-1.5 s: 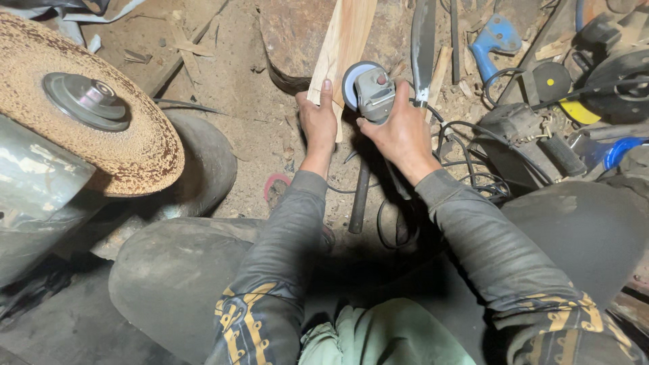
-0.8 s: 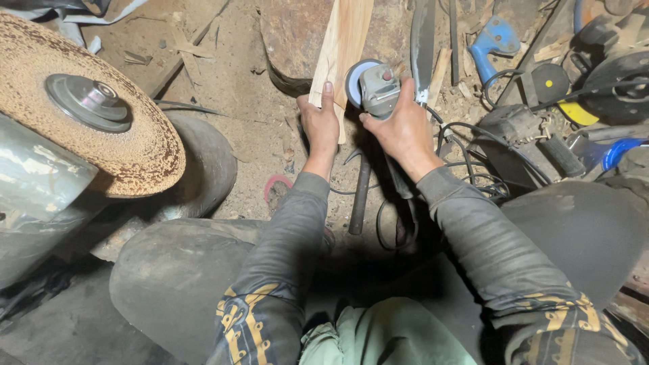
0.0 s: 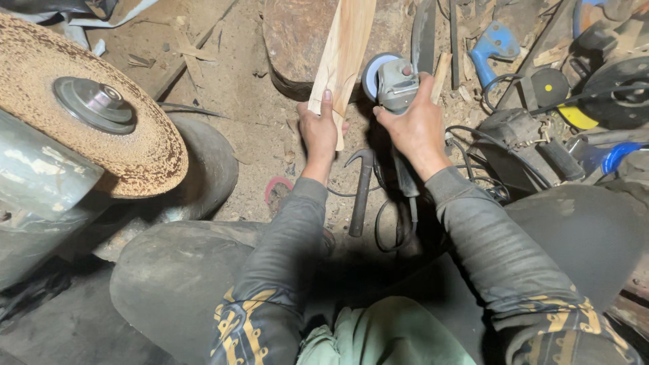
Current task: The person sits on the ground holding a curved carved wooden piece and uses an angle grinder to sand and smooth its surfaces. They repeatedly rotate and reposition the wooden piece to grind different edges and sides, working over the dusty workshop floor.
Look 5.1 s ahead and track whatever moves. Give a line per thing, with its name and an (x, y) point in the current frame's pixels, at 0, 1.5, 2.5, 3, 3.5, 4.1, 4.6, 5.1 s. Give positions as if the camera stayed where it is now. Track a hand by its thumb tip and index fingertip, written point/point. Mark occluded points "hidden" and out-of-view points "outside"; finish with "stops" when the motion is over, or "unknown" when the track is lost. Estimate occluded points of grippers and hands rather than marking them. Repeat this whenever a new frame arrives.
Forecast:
grey and blue angle grinder: (399, 100) (386, 101) (385, 98) (395, 81) (386, 105) (385, 90) (390, 92) (380, 109)
left hand: (327, 92)/(320, 102) (320, 95)/(311, 106) (321, 96)/(312, 105) (321, 96)/(313, 106) (321, 96)/(312, 106) (320, 95)/(311, 105) stops
right hand: (377, 111)/(421, 74) (366, 111)/(406, 73) (365, 108)/(405, 70) (371, 88)/(414, 53) (366, 116)/(408, 76) (365, 102)/(407, 63) (370, 105)/(410, 65) (363, 122)/(402, 79)

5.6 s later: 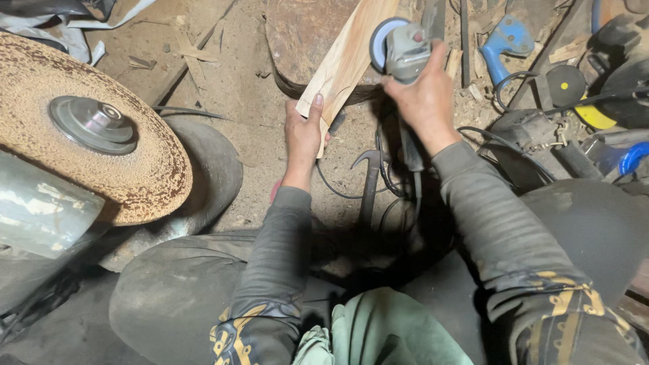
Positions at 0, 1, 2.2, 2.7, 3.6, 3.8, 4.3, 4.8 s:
grey and blue angle grinder: (408, 69) (419, 52) (400, 90) (388, 103) (414, 50) (418, 54) (397, 83) (428, 30)
right hand: (386, 80)/(431, 41) (394, 63)/(441, 25) (380, 105)/(423, 62) (370, 116)/(410, 73) (390, 61)/(439, 22) (393, 64)/(443, 26) (376, 96)/(418, 57) (402, 40)/(451, 3)

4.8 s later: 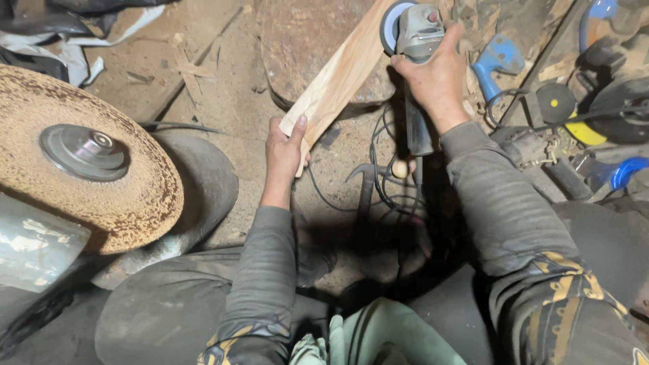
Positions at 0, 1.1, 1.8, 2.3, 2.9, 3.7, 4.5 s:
curved carved wooden piece: (341, 78) (342, 77) (360, 85) (405, 157) (413, 143) (343, 129) (345, 129)
grey and blue angle grinder: (419, 51) (433, 14) outside outside outside (448, 169) (401, 176)
left hand: (304, 118)/(295, 128) (298, 118)/(291, 125) (401, 124)/(415, 117) (364, 145)/(342, 93) (393, 165)/(387, 148) (329, 142)/(339, 136) (333, 144)/(347, 151)
right hand: (394, 60)/(441, 26) (411, 17)/outside outside outside outside (420, 176)/(467, 132) (383, 189)/(420, 139)

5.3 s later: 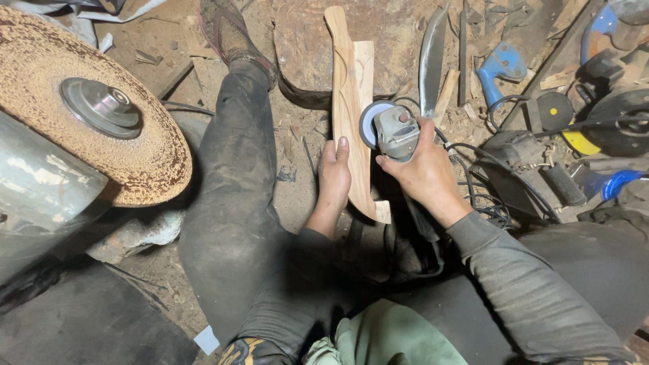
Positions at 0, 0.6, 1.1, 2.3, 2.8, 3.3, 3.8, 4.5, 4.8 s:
curved carved wooden piece: (352, 116) (353, 116) (354, 118) (355, 120) (349, 138) (332, 158) (327, 160) (320, 160) (321, 160)
grey and blue angle grinder: (401, 149) (415, 117) (434, 131) (404, 144) (427, 117) (425, 110) (406, 138) (372, 193) (395, 149)
left hand: (342, 138)/(349, 149) (347, 141)/(349, 149) (354, 150)/(348, 150) (348, 147)/(348, 144) (337, 153)/(332, 145) (306, 201)/(311, 179) (302, 194)/(307, 183) stops
right hand: (381, 161)/(421, 120) (391, 125)/(436, 91) (408, 137)/(456, 103) (384, 154)/(426, 115) (404, 132)/(449, 85) (402, 126)/(440, 76) (385, 156)/(415, 102) (362, 210)/(378, 148) (376, 167)/(403, 112)

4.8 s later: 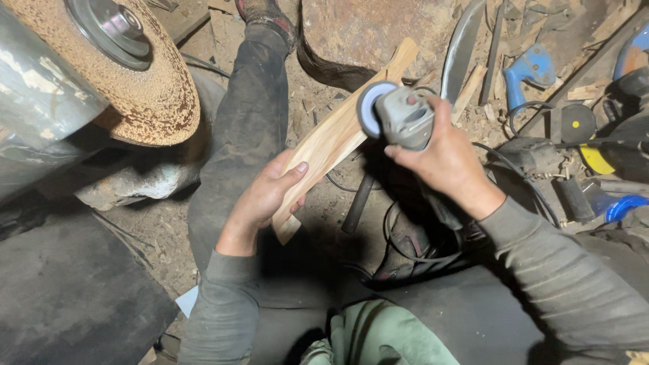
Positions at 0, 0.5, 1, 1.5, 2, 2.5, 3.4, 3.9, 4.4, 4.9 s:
grey and blue angle grinder: (412, 135) (382, 179) (425, 120) (409, 141) (401, 145) (418, 116) (414, 113) (400, 137) (405, 143) (377, 185)
right hand: (389, 152)/(427, 97) (370, 194)/(396, 134) (401, 134)/(444, 84) (384, 157)/(424, 102) (380, 163)/(418, 110) (394, 131)/(438, 80) (389, 130)/(433, 77) (379, 155)/(415, 99) (383, 158)/(424, 106) (364, 202)/(396, 144)

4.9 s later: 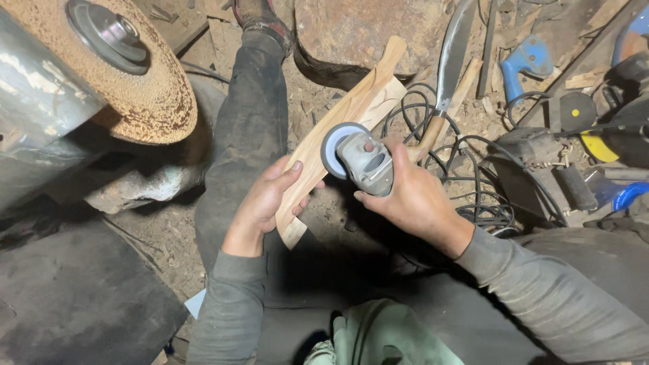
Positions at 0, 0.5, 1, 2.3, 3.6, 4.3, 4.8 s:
grey and blue angle grinder: (374, 179) (414, 138) (380, 174) (375, 183) (400, 154) (393, 159) (372, 185)
right hand: (362, 196)/(391, 138) (389, 152)/(433, 101) (366, 190)/(397, 136) (362, 200)/(390, 145) (379, 168)/(416, 119) (373, 175)/(412, 122) (359, 201)/(387, 146)

